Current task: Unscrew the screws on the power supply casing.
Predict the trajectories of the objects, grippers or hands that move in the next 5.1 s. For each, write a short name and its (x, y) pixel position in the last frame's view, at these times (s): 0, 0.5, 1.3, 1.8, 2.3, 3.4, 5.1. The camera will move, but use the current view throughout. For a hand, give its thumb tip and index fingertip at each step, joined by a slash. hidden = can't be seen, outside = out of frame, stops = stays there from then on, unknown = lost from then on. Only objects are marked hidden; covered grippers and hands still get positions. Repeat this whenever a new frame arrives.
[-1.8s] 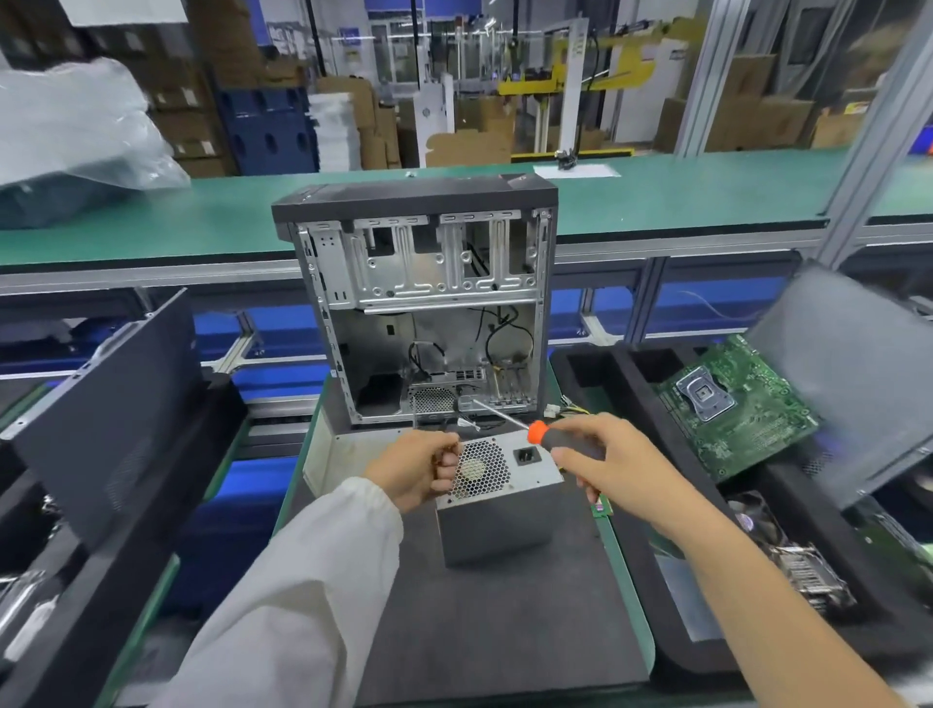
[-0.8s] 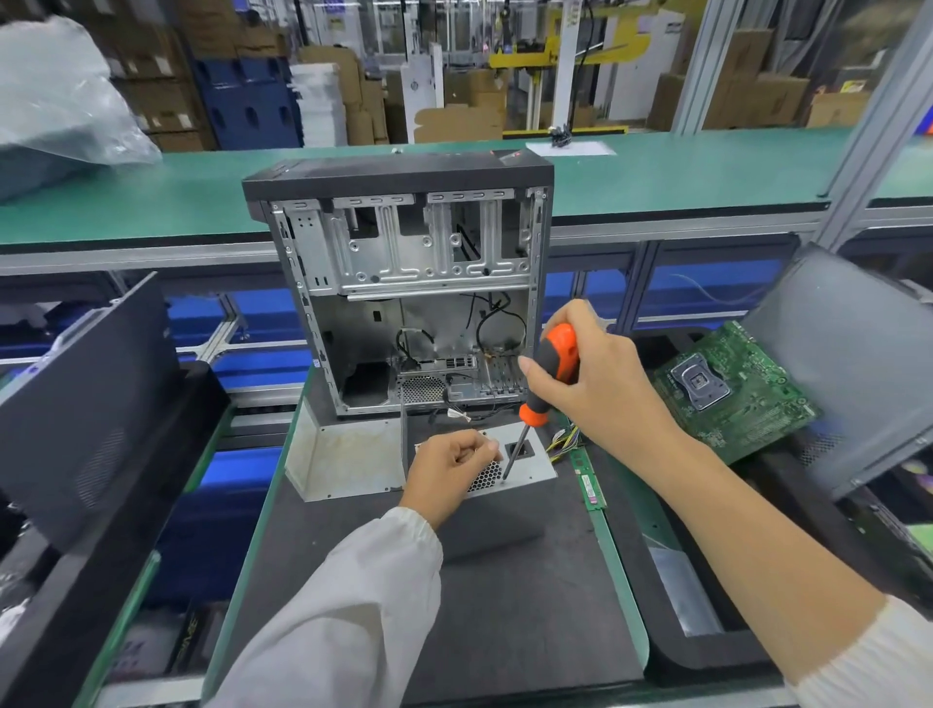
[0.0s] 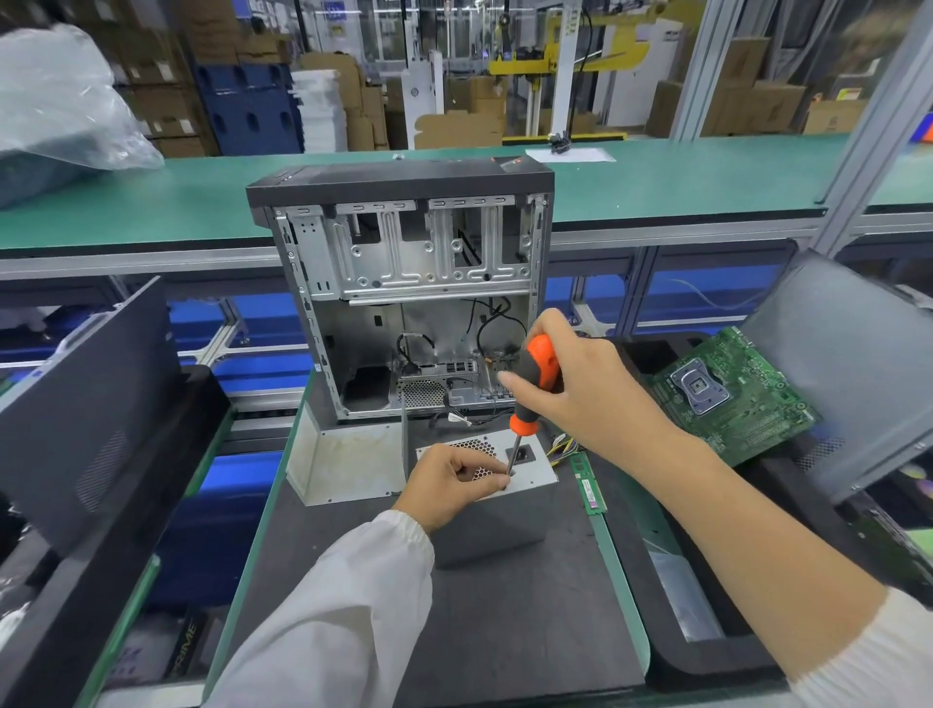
orange and black screwdriver: (526, 413) (507, 415) (518, 415) (514, 416) (509, 416) (505, 421) (495, 432)
left hand: (508, 474)/(508, 469) (517, 461)/(528, 456) (518, 459)/(527, 460) (514, 457)/(527, 457) (510, 456)/(522, 457) (512, 459)/(523, 464) (516, 464)/(523, 473)
right hand: (496, 373)/(534, 356) (502, 383)/(486, 383) (466, 380)/(541, 372) (464, 395)/(538, 368) (469, 397)/(524, 361) (461, 383)/(517, 375) (500, 379)/(487, 383)

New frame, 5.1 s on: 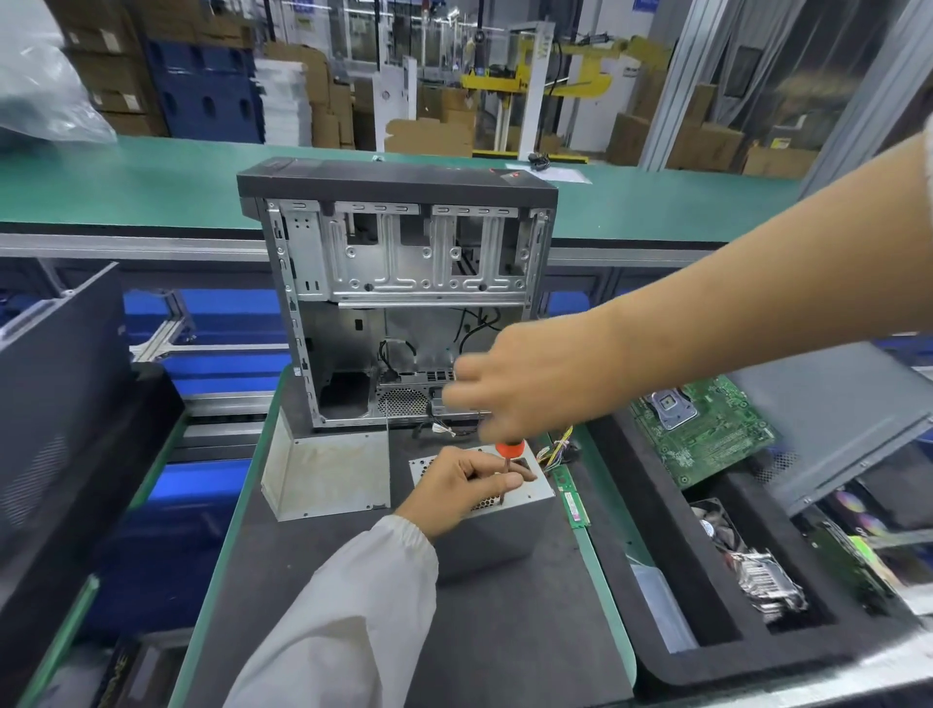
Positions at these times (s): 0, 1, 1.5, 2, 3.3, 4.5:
orange and black screwdriver: (510, 447) (538, 435) (536, 432) (534, 429) (505, 447) (512, 471)
left hand: (517, 479)/(524, 487) (406, 460)/(410, 520) (440, 480)/(405, 519) (449, 492)/(438, 504) stops
right hand: (516, 392)/(502, 396) (536, 430)/(547, 421) unknown

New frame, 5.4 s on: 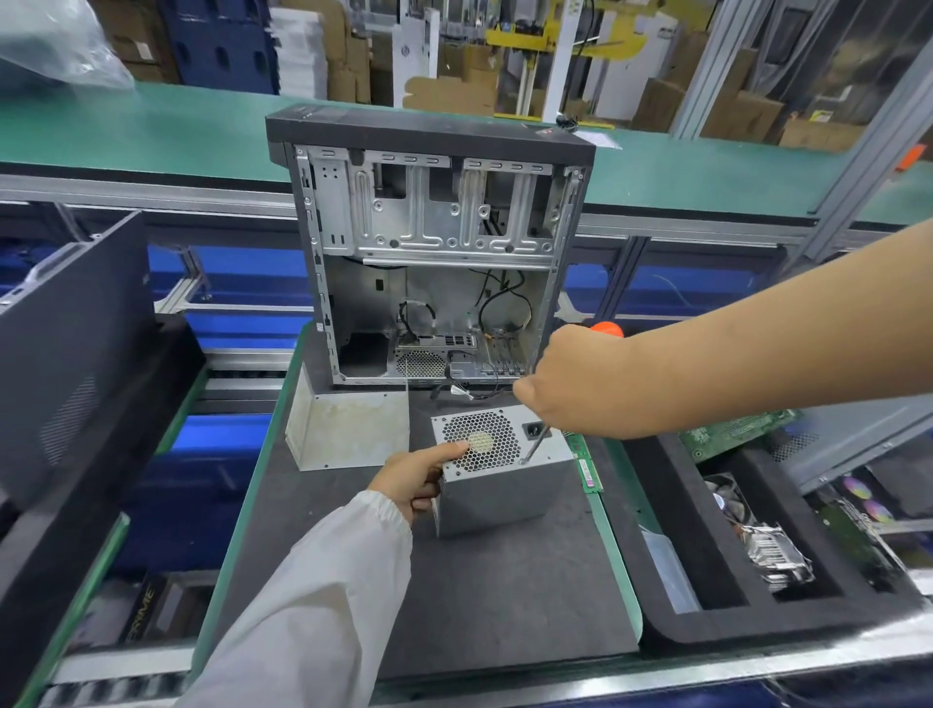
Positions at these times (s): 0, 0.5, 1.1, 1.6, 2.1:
orange and black screwdriver: (544, 431) (557, 426) (582, 400) (577, 398) (571, 396)
right hand: (580, 380)/(559, 382) (534, 444)/(572, 448) (575, 411)/(585, 383) (567, 414)/(581, 389) (564, 408)/(572, 385)

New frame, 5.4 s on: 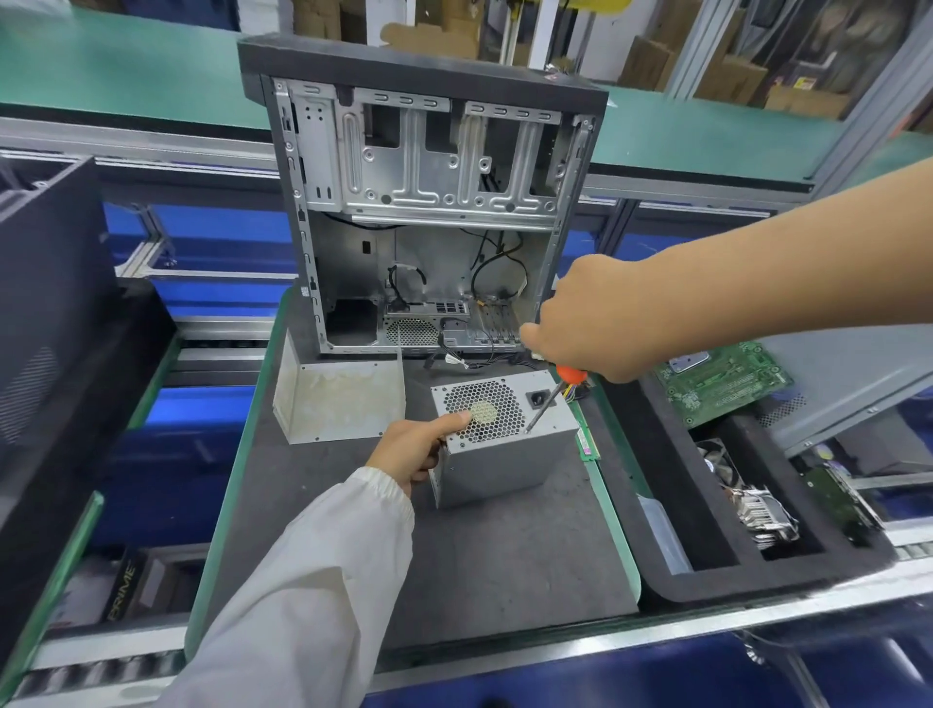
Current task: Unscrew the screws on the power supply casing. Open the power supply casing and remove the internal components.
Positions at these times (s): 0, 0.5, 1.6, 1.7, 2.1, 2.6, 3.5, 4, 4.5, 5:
orange and black screwdriver: (570, 375) (581, 376) (567, 391) (543, 397) (518, 405) (504, 379) (484, 388) (580, 380) (580, 390) (595, 513)
grey power supply unit: (501, 438) (500, 438) (491, 439) (492, 439) (486, 439) (494, 439) (486, 443) (501, 435) (497, 433) (496, 486)
left hand: (470, 416)/(457, 432) (470, 416)/(457, 432) (467, 418)/(450, 437) (468, 416)/(454, 436) (468, 412)/(456, 440) (399, 403)/(432, 416) (278, 500)/(321, 485) (340, 472)/(351, 451) (477, 427)/(474, 422) (476, 539)/(479, 495)
right hand: (585, 340)/(564, 326) (606, 332)/(581, 332) (563, 413)/(561, 407) (532, 423)/(539, 420) (519, 421)/(537, 422) (501, 399)/(512, 399) (460, 408)/(461, 411) (552, 390)/(553, 397) (557, 411)/(569, 416) (566, 537)/(576, 513)

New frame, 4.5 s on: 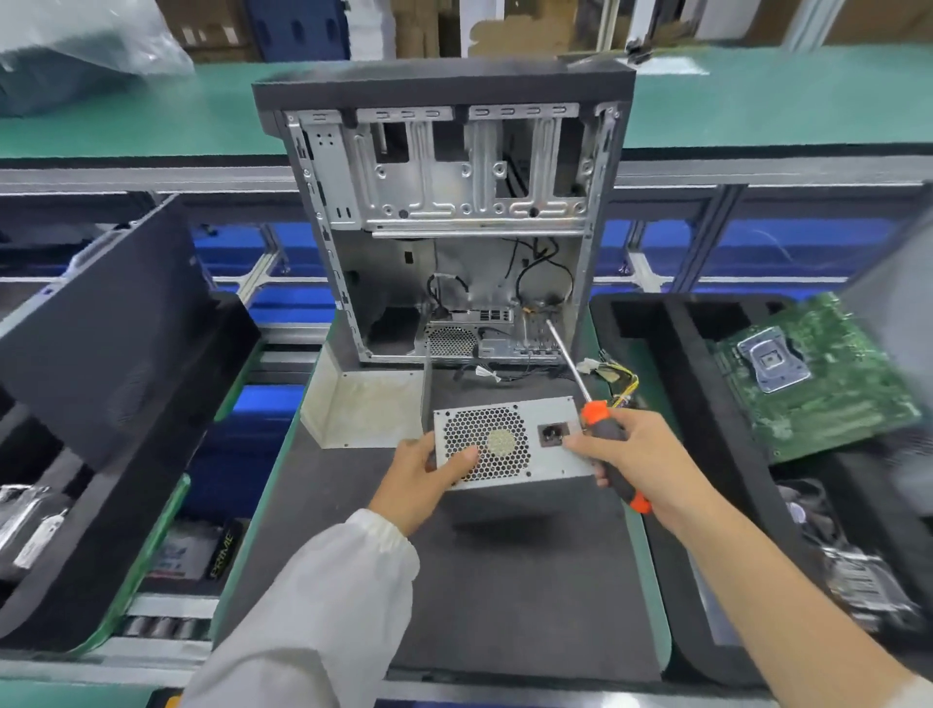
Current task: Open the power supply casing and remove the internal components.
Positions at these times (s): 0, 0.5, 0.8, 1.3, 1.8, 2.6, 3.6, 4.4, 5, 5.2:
orange and black screwdriver: (598, 418) (609, 560) (623, 540) (620, 539) (593, 500) (584, 502) stops
grey power supply unit: (513, 455) (512, 511) (511, 510) (522, 514) (518, 507) (512, 515) stops
black cooling fan: hidden (502, 531) (498, 541) (518, 544) (511, 542) (506, 505) (432, 458) (374, 385) (359, 434) (359, 434)
left hand: (475, 452)/(478, 444) (474, 568)/(479, 522) (468, 567)/(480, 519) (514, 540)/(507, 538) (507, 523)/(502, 536) (486, 423)/(490, 481) (385, 371)/(427, 418) (337, 377)/(355, 363) (363, 352)/(370, 350) (404, 361)/(405, 358)
right hand: (564, 441)/(584, 446) (572, 582)/(583, 557) (585, 579)/(589, 550) (612, 571)/(606, 521) (594, 524)/(584, 507) (547, 481)/(539, 486) (537, 426)/(546, 429) (480, 383)/(470, 388) (596, 449)/(590, 446) (598, 494)/(593, 492)

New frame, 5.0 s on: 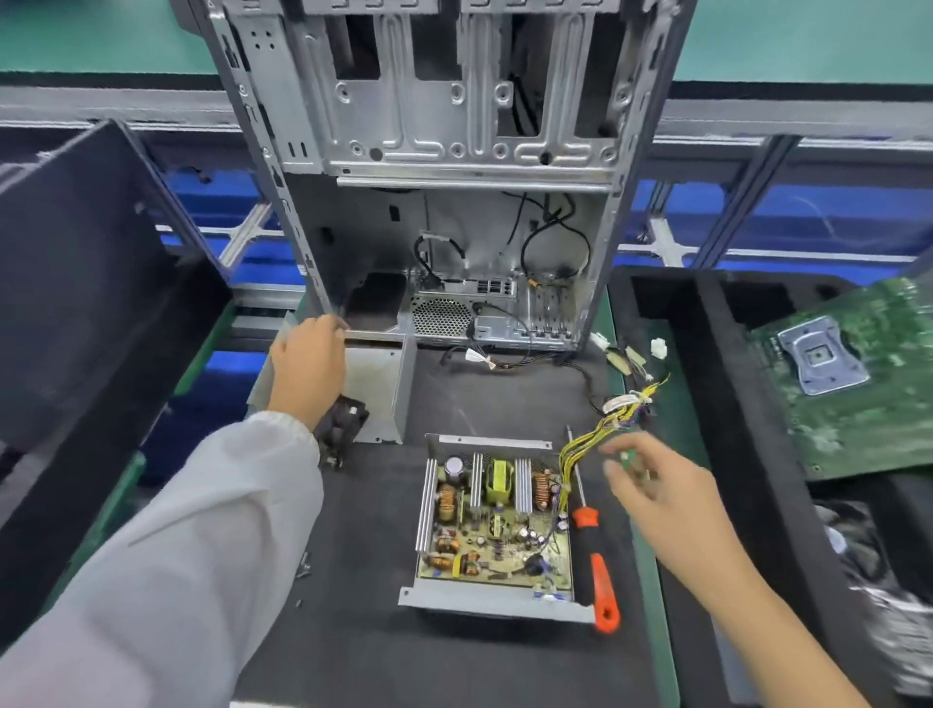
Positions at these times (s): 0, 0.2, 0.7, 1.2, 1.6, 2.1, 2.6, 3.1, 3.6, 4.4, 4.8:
orange and black screwdriver: (588, 526) (588, 526) (598, 521) (588, 442) (482, 517) (428, 552) (429, 543) (432, 522) (420, 536) (426, 550) (421, 504)
grey power supply unit: (496, 528) (496, 528) (496, 528) (498, 532) (485, 557) (485, 557) (485, 557) (484, 582) (477, 596) (493, 598) (490, 607)
left hand: (329, 328)/(339, 325) (372, 346)/(375, 341) (440, 470)/(448, 421) (443, 471)/(442, 439) (400, 508)/(403, 478) (416, 555)/(419, 551) (413, 555)/(412, 551) (443, 573)/(436, 548) (437, 574)/(428, 557) (452, 574)/(449, 548) (451, 563)/(455, 554)
right hand: (604, 466)/(597, 463) (603, 517)/(597, 517) (638, 582)/(590, 546) (596, 408)/(612, 416) (478, 483)/(500, 479) (418, 543)/(446, 506) (391, 567)/(444, 520) (404, 590)/(408, 541) (383, 541)/(380, 500) (385, 591)/(402, 516) (448, 535)/(392, 525)

